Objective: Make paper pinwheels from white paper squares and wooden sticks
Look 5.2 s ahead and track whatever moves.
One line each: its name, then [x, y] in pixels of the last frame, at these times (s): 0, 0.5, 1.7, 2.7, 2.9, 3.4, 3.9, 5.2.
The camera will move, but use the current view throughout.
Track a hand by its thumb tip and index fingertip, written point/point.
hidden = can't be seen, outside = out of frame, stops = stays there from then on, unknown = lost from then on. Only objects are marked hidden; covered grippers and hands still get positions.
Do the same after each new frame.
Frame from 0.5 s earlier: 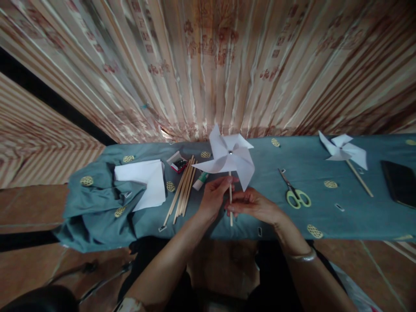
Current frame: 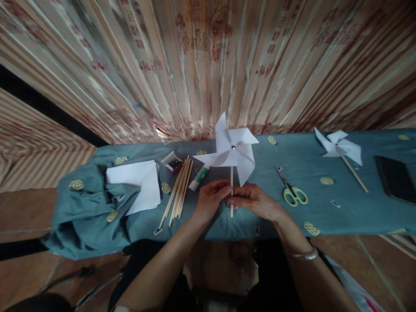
white paper pinwheel on a wooden stick: [233, 150] [237, 153] [248, 160] [243, 156] [243, 155] [243, 155] [248, 160] [239, 154]
right hand: [226, 201]/[228, 208] [258, 176]/[256, 171] [272, 166]/[274, 161] [256, 176]/[259, 174] [252, 179]/[254, 179] [249, 183]/[246, 181] [285, 163]/[288, 158] [257, 175]/[259, 171]

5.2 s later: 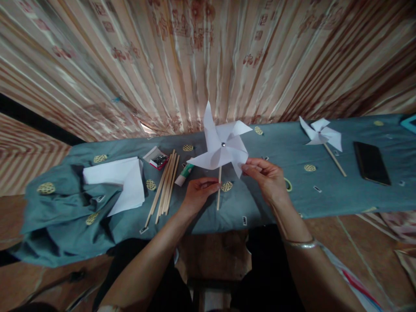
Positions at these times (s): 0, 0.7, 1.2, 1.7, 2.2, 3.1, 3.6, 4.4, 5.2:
white paper pinwheel on a wooden stick: [223, 146] [223, 147] [224, 147] [230, 151] [230, 150] [224, 147] stops
right hand: [240, 166]/[243, 163] [229, 173]/[233, 172] [225, 175]/[227, 176] [263, 155]/[267, 148] [256, 158]/[260, 154] [247, 162]/[249, 160] [238, 167]/[237, 166] [229, 174]/[229, 174] [233, 175]/[235, 183]

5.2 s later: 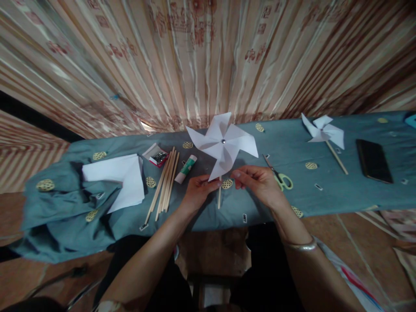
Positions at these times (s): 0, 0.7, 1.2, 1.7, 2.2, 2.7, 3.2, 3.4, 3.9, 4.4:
white paper pinwheel on a wooden stick: [223, 143] [231, 149] [227, 146] [225, 144] [223, 143] [223, 144] [221, 141] [216, 138] [249, 122] [327, 123]
left hand: [226, 182]/[222, 182] [230, 189]/[226, 185] [227, 187]/[223, 183] [226, 185]/[221, 181] [226, 183]/[220, 180] [227, 185]/[222, 180] [227, 183]/[222, 181] [226, 181]/[222, 179] [230, 187]/[226, 180] [228, 194]/[225, 187]
right hand: [233, 172]/[234, 180] [263, 156]/[268, 150] [255, 159]/[259, 154] [249, 162]/[253, 157] [242, 166]/[244, 161] [227, 174]/[230, 170] [221, 185]/[224, 181] [216, 197]/[219, 194] [246, 180]/[247, 181] [319, 161]/[325, 168]

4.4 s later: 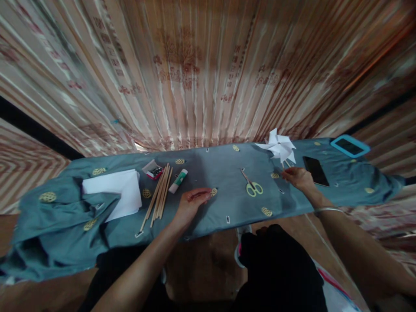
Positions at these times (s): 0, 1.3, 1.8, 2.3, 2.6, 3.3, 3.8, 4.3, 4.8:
white paper square: [120, 192] [120, 192] [120, 192] [120, 192] [120, 192] [120, 196] [146, 183] [208, 204] [210, 198]
left hand: [213, 195]/[212, 191] [220, 234]/[222, 236] unknown

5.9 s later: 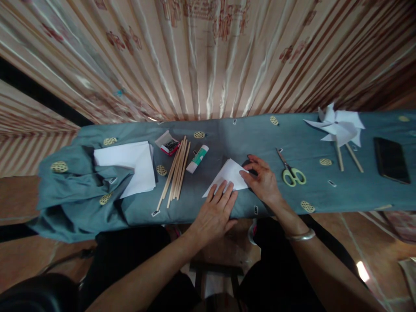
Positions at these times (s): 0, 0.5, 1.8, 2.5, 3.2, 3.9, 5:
white paper square: [228, 177] [227, 177] [234, 179] [236, 182] [242, 191] [240, 185] [259, 187]
left hand: [237, 221]/[237, 193] [236, 222]/[235, 193] [232, 218]/[239, 195] [204, 225]/[212, 203] [222, 196]/[222, 177] [226, 178]/[230, 162] [233, 193]/[239, 191]
right hand: [242, 171]/[242, 170] [240, 175]/[242, 163] [259, 199]/[248, 187] [268, 192]/[262, 180] [264, 204]/[260, 195] [261, 197]/[255, 188] [277, 190]/[264, 179]

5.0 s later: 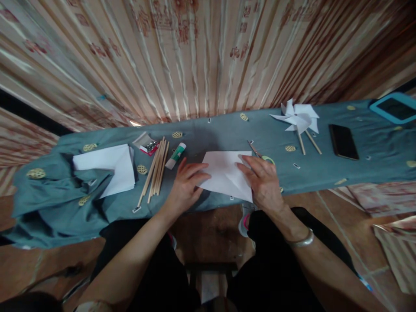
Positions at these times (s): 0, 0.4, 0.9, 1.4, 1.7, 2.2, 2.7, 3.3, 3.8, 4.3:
white paper square: [226, 173] [219, 178] [213, 178] stops
left hand: [205, 182]/[211, 180] [206, 192]/[215, 191] [200, 189]/[203, 183] [215, 202]/[218, 186] [217, 205]/[217, 183] [218, 206]/[217, 181] [218, 206]/[217, 181] [219, 207]/[217, 181] stops
right hand: [244, 175]/[232, 167] [232, 190]/[223, 184] [227, 183]/[224, 184] [225, 175]/[223, 173] [224, 174]/[224, 171] [224, 173]/[224, 170] [224, 172]/[225, 168] [220, 184]/[215, 182] [217, 193]/[210, 189] [236, 190]/[230, 186]

